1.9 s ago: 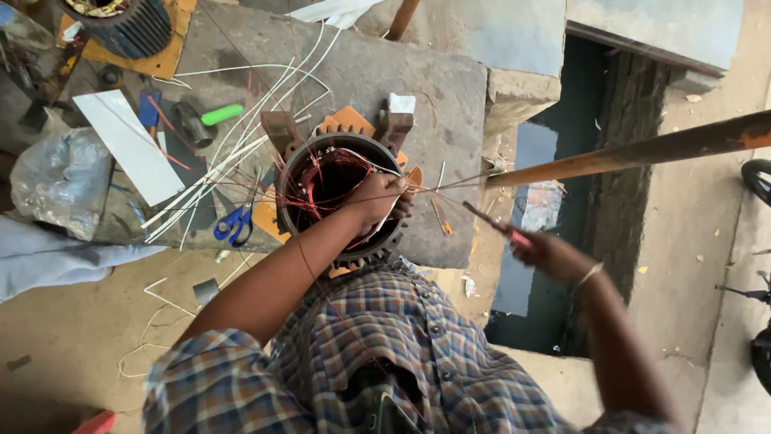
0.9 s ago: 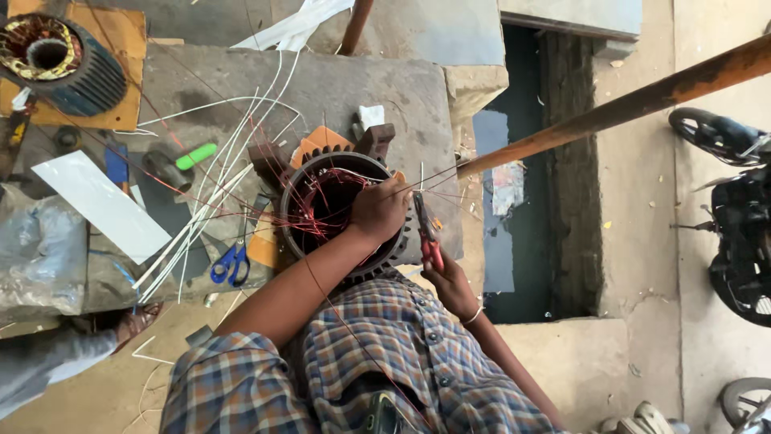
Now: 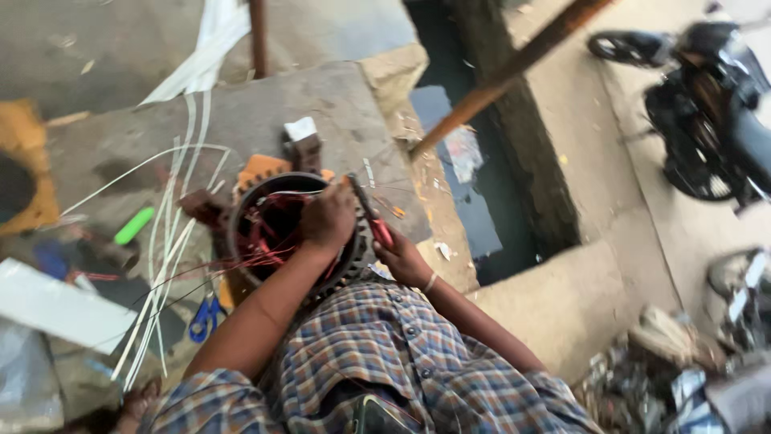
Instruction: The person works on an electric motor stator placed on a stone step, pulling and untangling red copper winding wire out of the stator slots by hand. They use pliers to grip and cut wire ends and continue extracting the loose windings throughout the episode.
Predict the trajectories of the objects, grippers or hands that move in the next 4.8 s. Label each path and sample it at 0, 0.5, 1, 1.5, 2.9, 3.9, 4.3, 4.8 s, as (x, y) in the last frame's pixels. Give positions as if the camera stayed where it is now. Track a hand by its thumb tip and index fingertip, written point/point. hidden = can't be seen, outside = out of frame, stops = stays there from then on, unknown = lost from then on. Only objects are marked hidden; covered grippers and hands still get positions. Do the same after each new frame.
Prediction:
red-handled pliers: (373, 218) (377, 231) (379, 234) (380, 235) (375, 229) (377, 245) (413, 254) (409, 252)
left hand: (351, 192)/(348, 189) (372, 190)/(369, 179) (375, 188)/(376, 190) (374, 193)/(374, 194) (365, 182)/(363, 185) (360, 188)/(362, 186) (358, 188)/(359, 187) (376, 184)/(373, 175)
right hand: (369, 241)/(373, 215) (367, 237)/(369, 215) (363, 240)/(372, 233) (359, 239)/(372, 233) (369, 242)/(368, 233) (365, 274)/(364, 243) (394, 240)/(397, 230) (387, 228)/(393, 224)

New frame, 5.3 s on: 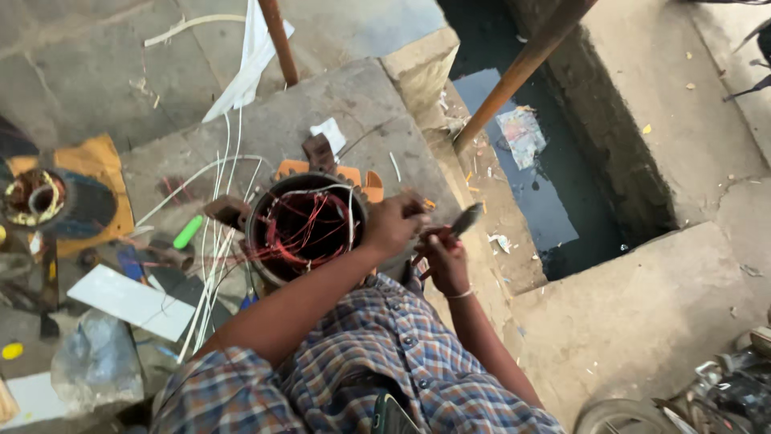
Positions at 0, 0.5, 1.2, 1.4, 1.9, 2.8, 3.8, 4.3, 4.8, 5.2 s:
red-handled pliers: (448, 235) (457, 224) (387, 117) (333, 100) (355, 102) (497, 232) (419, 167) (410, 162) (444, 173) (435, 162)
bunch of short copper wire ends: hidden (402, 194) (350, 124) (293, 117) (287, 119) (275, 122) stops
white-sleeved twisted copper lead: (341, 188) (341, 188) (341, 188) (341, 188) (341, 188) (374, 199) (357, 194) (355, 194) (365, 196) (363, 195)
left hand: (427, 218)/(423, 214) (430, 219)/(427, 217) (384, 248)/(382, 244) (388, 251)/(381, 249) (386, 245)/(387, 240) (396, 198)/(406, 204) (382, 194)/(387, 191) (387, 197)/(386, 197) (385, 197)/(382, 193) (383, 194)/(387, 198)
right hand: (428, 227)/(426, 225) (436, 233)/(433, 234) (372, 131)/(378, 135) (324, 113)/(330, 112) (348, 117)/(353, 120) (504, 263)/(498, 221) (452, 165)/(414, 149) (446, 149)/(403, 141) (466, 160)/(465, 172) (460, 165)/(432, 141)

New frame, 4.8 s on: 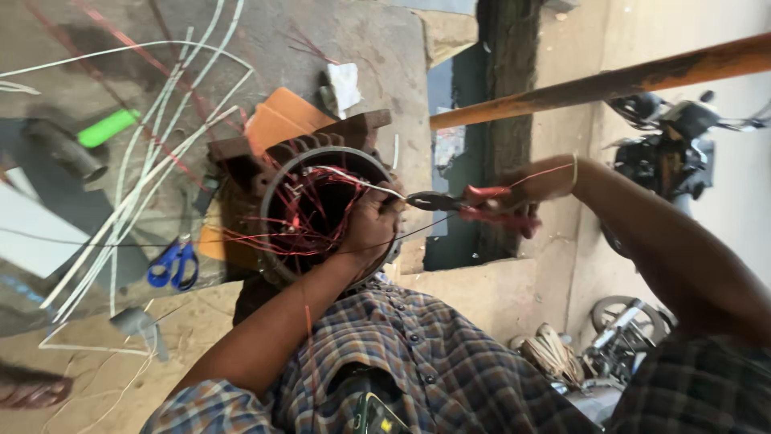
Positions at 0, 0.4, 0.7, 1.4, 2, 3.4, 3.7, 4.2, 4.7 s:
right hand: (498, 207)/(484, 212) (492, 210)/(485, 179) (490, 203)/(483, 179) (493, 219)/(489, 226) (489, 202)/(481, 181) (495, 200)/(480, 181) (488, 209)/(471, 186) (498, 209)/(488, 179) (493, 201)/(474, 183)

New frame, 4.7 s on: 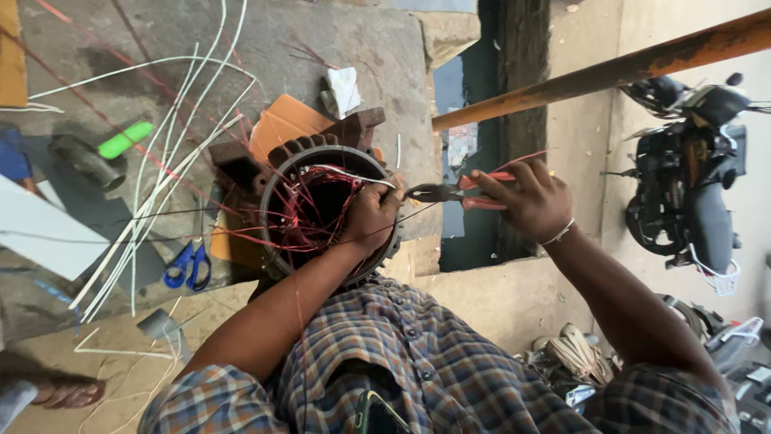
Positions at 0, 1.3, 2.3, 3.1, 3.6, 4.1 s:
red-handled pliers: (464, 192) (463, 191) (464, 189) (377, 136) (382, 141) (382, 141)
short white insulation sleeve: (399, 149) (399, 149) (399, 149) (399, 149) (410, 202) (423, 258)
white-sleeved twisted copper lead: (376, 181) (375, 184) (375, 182) (351, 180) (335, 177) (382, 186)
left hand: (402, 189)/(401, 200) (404, 193)/(403, 205) (401, 192)/(401, 200) (385, 190)/(384, 202) (365, 188)/(366, 202) (405, 249)/(409, 232)
right hand: (495, 192)/(474, 175) (498, 194)/(480, 177) (503, 207)/(476, 173) (367, 138)/(379, 130) (389, 127)/(394, 128) (425, 261)/(424, 256)

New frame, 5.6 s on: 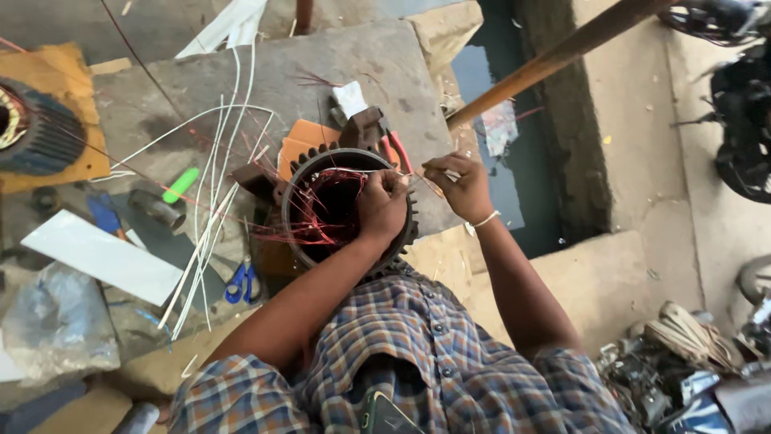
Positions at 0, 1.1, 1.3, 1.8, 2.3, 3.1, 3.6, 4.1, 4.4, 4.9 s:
short white insulation sleeve: (448, 175) (408, 172) (407, 171) (408, 170) (407, 168) hidden hidden hidden hidden hidden
left hand: (406, 177)/(398, 178) (402, 173)/(400, 183) (402, 174)/(398, 181) (401, 172)/(399, 180) (400, 172)/(397, 179) (400, 171)/(396, 177) (399, 170)/(395, 176) (387, 168)/(384, 170) (387, 169)/(386, 178) (383, 174)/(387, 173)
right hand: (429, 175)/(428, 166) (413, 177)/(412, 168) (414, 175)/(412, 167) (414, 174)/(412, 166) (415, 172)/(413, 167) (416, 172)/(412, 163) (415, 171)/(413, 164) (407, 169)/(403, 163) (408, 171)/(406, 169) (404, 181)/(397, 160)

